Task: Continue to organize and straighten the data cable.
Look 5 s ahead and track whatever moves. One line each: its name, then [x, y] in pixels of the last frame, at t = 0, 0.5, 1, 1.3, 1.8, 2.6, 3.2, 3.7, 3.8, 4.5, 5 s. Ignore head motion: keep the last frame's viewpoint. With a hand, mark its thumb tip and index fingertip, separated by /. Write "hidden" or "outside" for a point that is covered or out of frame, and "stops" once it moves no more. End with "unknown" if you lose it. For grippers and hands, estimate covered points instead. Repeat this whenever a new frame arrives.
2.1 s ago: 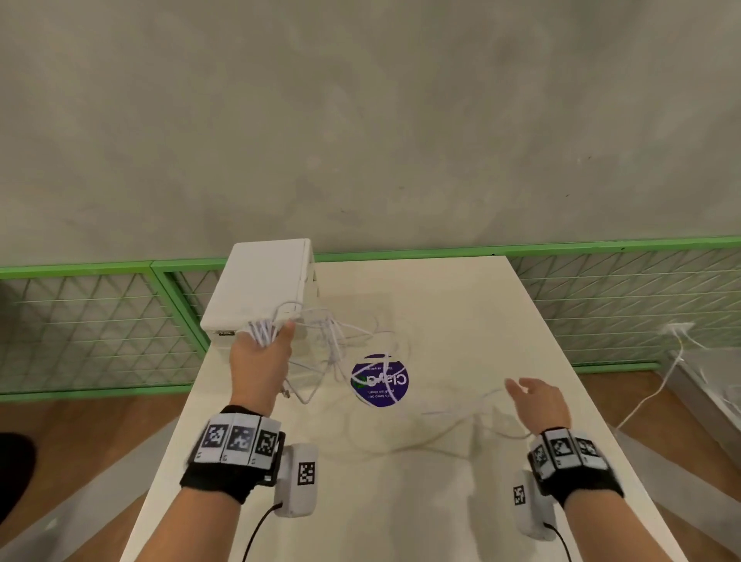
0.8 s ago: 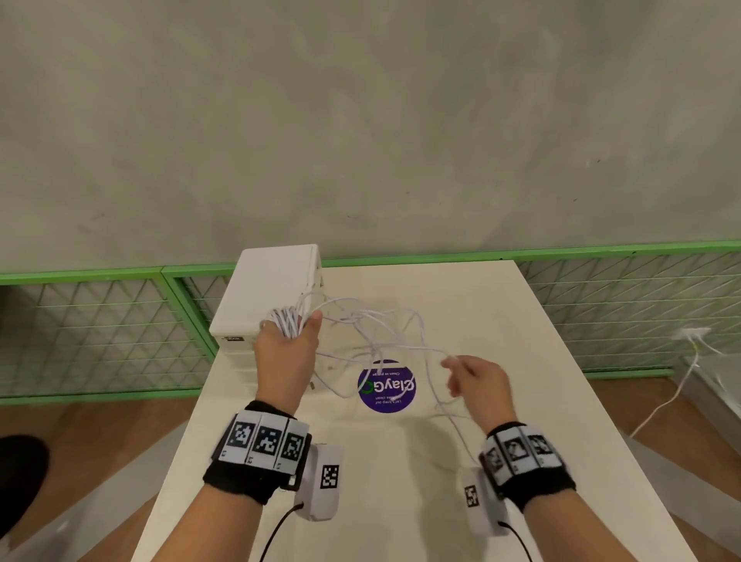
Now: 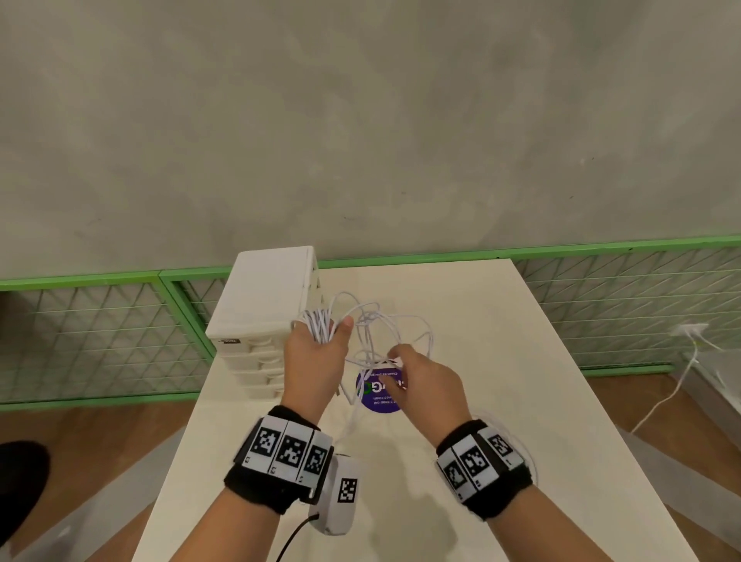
bunch of white data cables: [362, 337] [345, 337] [362, 339] [359, 340] [339, 336] [368, 335] [371, 364] [381, 352] [374, 356] [388, 365] [357, 329]
left hand: [346, 312]/[331, 330] [289, 312]/[277, 331] [334, 318]/[321, 337] [337, 322]/[326, 339] [313, 316]/[297, 332] [335, 327]/[314, 343] [357, 324]/[335, 337] [314, 313]/[294, 336] [339, 317]/[321, 337] [397, 392]/[367, 403] [299, 273]/[328, 305]
right hand: [383, 370]/[386, 350] [537, 363]/[535, 382] [407, 366]/[411, 369] [405, 363]/[405, 355] [481, 371]/[485, 356] [456, 322]/[443, 330] [394, 367]/[389, 361] [464, 371]/[457, 361] [473, 360]/[459, 338] [418, 321]/[407, 328] [402, 366]/[387, 338]

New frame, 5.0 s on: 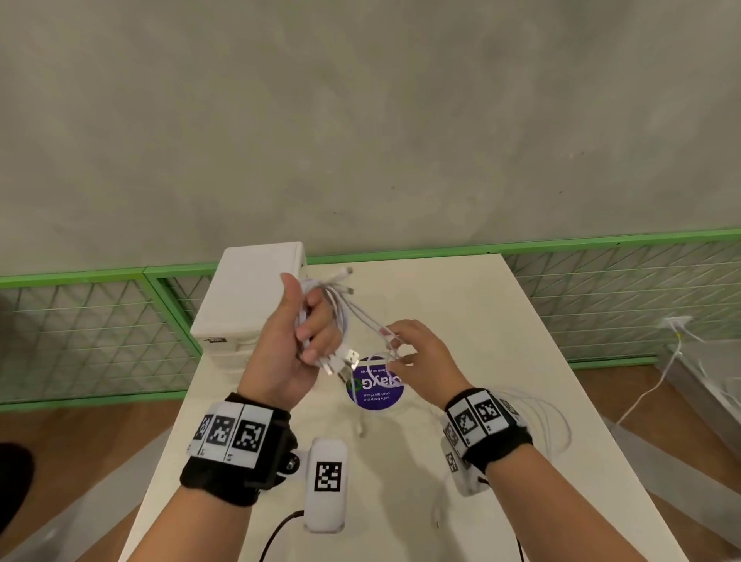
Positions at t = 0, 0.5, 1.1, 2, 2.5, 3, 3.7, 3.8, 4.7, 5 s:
bunch of white data cables: [345, 327] [328, 328] [306, 335] [379, 333] [370, 337] [367, 344] [368, 350] [368, 353] [366, 369] [366, 366]
left hand: [284, 271]/[314, 304] [292, 259]/[302, 298] [249, 260]/[265, 292] [373, 332]/[354, 350] [344, 318]/[350, 344] [360, 341]/[347, 347] [361, 342]/[350, 348] [364, 343]/[360, 353] [343, 369]/[343, 380] [336, 360]/[340, 367]
right hand: [392, 364]/[377, 335] [376, 355]/[385, 314] [331, 398]/[339, 380] [404, 330]/[397, 332] [407, 339]/[405, 323] [402, 345]/[404, 313] [414, 361]/[392, 345] [425, 337]/[406, 335] [444, 328]/[437, 328] [447, 327]/[433, 320]

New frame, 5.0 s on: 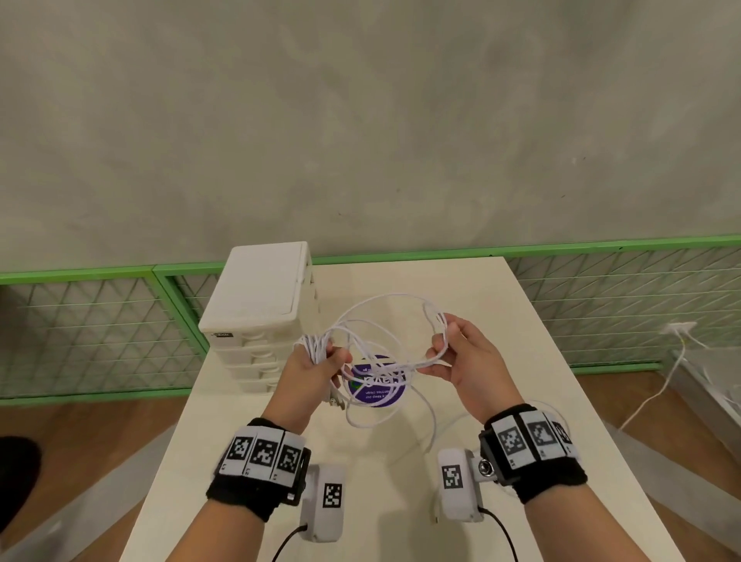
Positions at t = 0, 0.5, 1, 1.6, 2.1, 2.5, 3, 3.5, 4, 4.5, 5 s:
bunch of white data cables: [368, 360] [360, 353] [340, 360] [342, 367] [354, 361] [337, 361] [346, 362] [317, 354] [339, 348] [331, 350] [319, 354]
left hand: [339, 354]/[343, 361] [345, 340]/[345, 345] [323, 342]/[328, 360] [311, 340]/[327, 351] [333, 334]/[342, 342] [318, 346]/[304, 362] [337, 337]/[326, 344] [285, 331]/[278, 346] [319, 322]/[305, 331] [313, 324]/[307, 337] [286, 332]/[278, 348]
right hand: [447, 324]/[434, 317] [385, 347]/[396, 346] [453, 305]/[439, 320] [507, 333]/[504, 340] [394, 371]/[387, 367] [491, 324]/[483, 324] [426, 341]/[423, 320] [516, 346]/[511, 339] [414, 348]/[409, 352] [420, 348]/[428, 316] [523, 365]/[507, 363]

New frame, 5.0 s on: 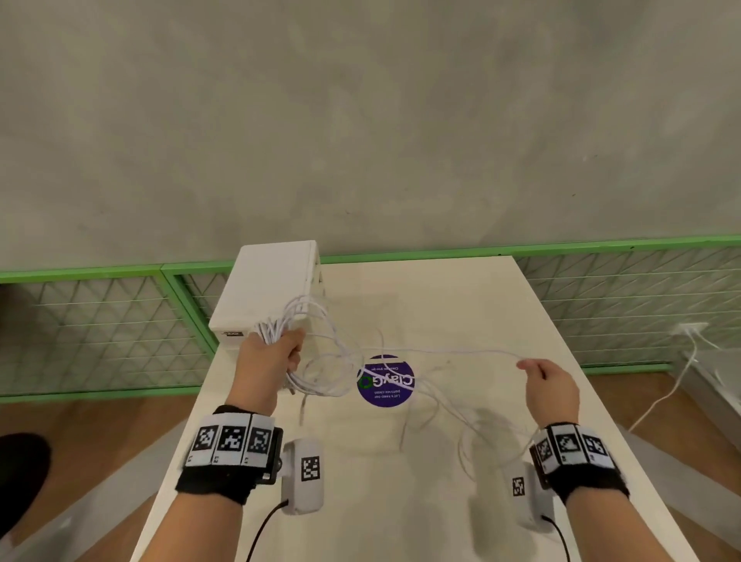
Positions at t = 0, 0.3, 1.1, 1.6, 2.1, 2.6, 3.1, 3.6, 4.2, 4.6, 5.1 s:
bunch of white data cables: [330, 355] [338, 353] [361, 355] [365, 358] [361, 356] [356, 354] [368, 356] [341, 348] [360, 353] [367, 358] [356, 353]
left hand: [297, 332]/[290, 348] [315, 331]/[311, 344] [350, 331]/[355, 344] [353, 335]/[359, 344] [340, 330]/[339, 338] [334, 334]/[341, 343] [351, 348]/[359, 356] [312, 325]/[320, 336] [340, 329]/[346, 338] [353, 337]/[365, 351] [335, 325]/[348, 340]
right hand: [535, 366]/[519, 364] [507, 368]/[517, 348] [406, 365]/[399, 362] [401, 363]/[401, 357] [407, 363]/[403, 397] [397, 372]/[386, 365] [388, 374]/[394, 352] [425, 404]/[413, 398] [383, 395]/[375, 368] [374, 384]/[373, 368] [467, 429]/[466, 434]

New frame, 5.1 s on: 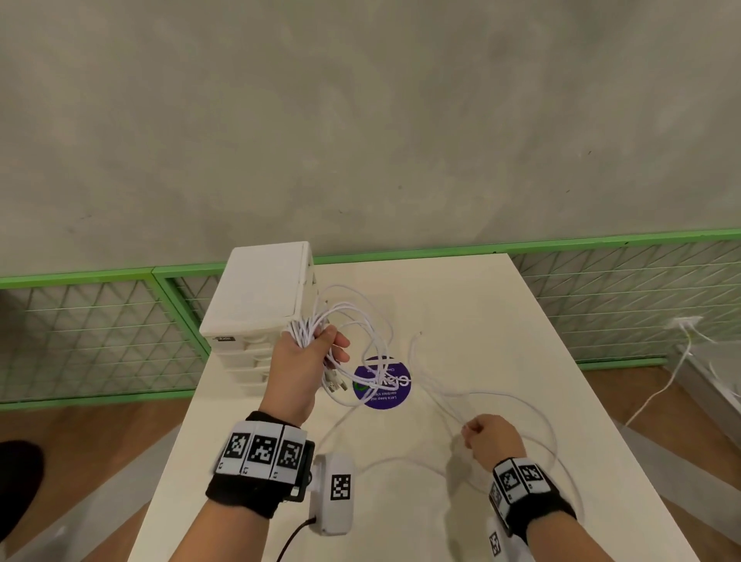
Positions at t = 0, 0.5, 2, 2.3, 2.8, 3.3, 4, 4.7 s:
bunch of white data cables: [351, 356] [359, 356] [345, 360] [322, 358] [341, 363] [328, 364] [340, 361] [367, 366]
left hand: [328, 329]/[341, 344] [346, 334]/[364, 347] [323, 320]/[327, 328] [279, 321]/[281, 336] [321, 329]/[321, 339] [291, 333]/[292, 346] [308, 332]/[310, 343] [352, 355]/[336, 365]
right hand: [464, 430]/[463, 435] [398, 352]/[387, 346] [388, 395]/[379, 388] [508, 357]/[502, 353] [396, 389]/[387, 349] [488, 396]/[493, 376] [389, 351]/[380, 361] [472, 312]/[458, 320]

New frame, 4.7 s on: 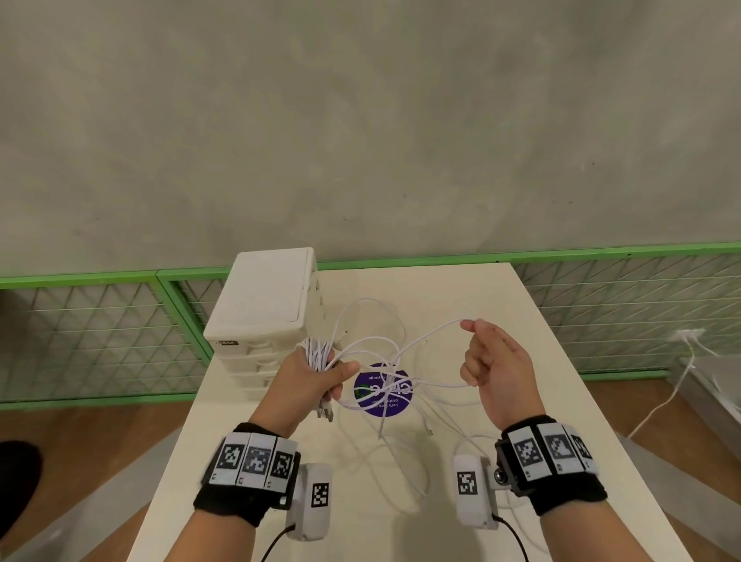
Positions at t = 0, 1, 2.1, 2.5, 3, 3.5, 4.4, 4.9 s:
bunch of white data cables: [370, 373] [367, 382] [367, 376] [339, 383] [367, 379] [359, 389] [358, 398] [376, 380]
left hand: [355, 362]/[339, 372] [324, 352]/[307, 362] [361, 350]/[345, 357] [305, 348]/[296, 361] [351, 351]/[337, 360] [342, 352]/[343, 372] [336, 354]/[307, 374] [394, 389]/[363, 410]
right hand: [476, 321]/[461, 329] [503, 366]/[493, 364] [390, 383]/[391, 352] [542, 381]/[527, 387] [404, 377]/[395, 379] [459, 383]/[472, 375] [468, 390]/[493, 367] [408, 363]/[384, 355]

